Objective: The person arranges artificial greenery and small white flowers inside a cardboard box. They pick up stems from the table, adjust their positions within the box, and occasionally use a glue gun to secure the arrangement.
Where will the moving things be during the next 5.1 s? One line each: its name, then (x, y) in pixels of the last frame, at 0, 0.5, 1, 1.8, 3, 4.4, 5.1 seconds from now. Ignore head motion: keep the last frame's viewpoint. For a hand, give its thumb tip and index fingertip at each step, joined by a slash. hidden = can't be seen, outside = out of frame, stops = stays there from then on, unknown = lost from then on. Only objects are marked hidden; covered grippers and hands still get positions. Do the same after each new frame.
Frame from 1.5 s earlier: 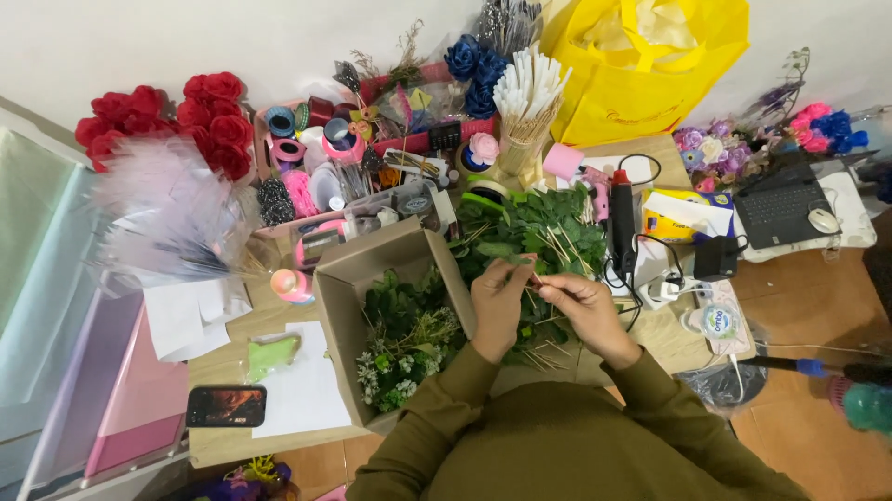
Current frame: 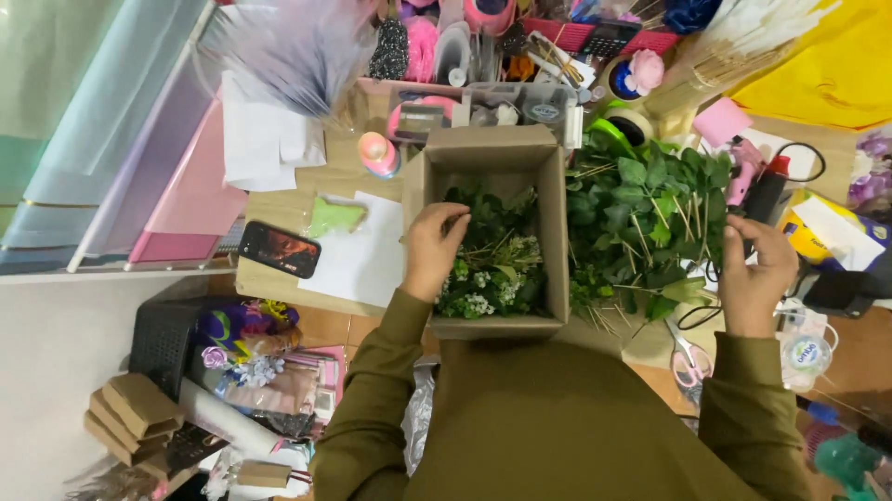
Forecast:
pale green sprig with white flower tips: hidden hidden (526, 180) (654, 191) (712, 181) (625, 172) (512, 172)
left hand: (465, 217)/(466, 210) (537, 217)/(535, 194) (522, 174)/(521, 162) (566, 204)/(581, 200) (651, 246)/(650, 218) (641, 226)/(637, 230) (537, 216)/(533, 222)
right hand: (733, 228)/(730, 222) (703, 252)/(702, 246) (624, 243)/(625, 230) (615, 252)/(618, 231) (688, 235)/(694, 224) (692, 290)/(697, 280) (614, 281)/(613, 270)

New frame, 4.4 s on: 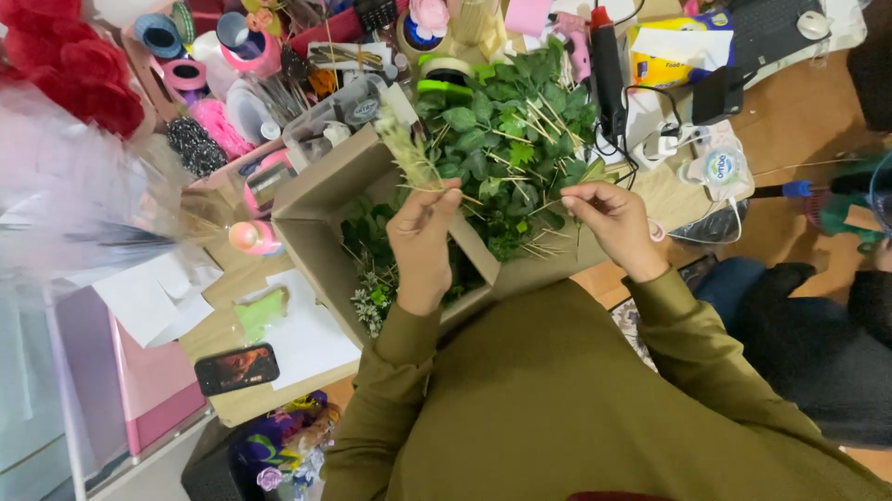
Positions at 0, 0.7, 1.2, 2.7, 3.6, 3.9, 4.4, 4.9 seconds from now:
pale green sprig with white flower tips: (411, 156) (325, 215) (340, 218) (425, 188) (458, 165) (505, 148) (576, 114) (593, 102)
small dark green leaf cluster: hidden hidden (543, 228) (714, 148) (671, 162) (650, 193) (697, 184) (697, 184)
left hand: (460, 191)/(459, 197) (376, 236)/(377, 243) (381, 243)/(382, 238) (463, 225)/(469, 225) (489, 204)/(489, 206) (537, 186)/(531, 186) (602, 160)/(595, 154) (604, 162)/(606, 154)
right hand: (565, 201)/(564, 189) (517, 222)/(511, 213) (551, 221)/(546, 208) (755, 144)/(735, 133) (672, 164)/(677, 142) (648, 195)/(645, 181) (608, 172)/(597, 158) (611, 177)/(599, 175)

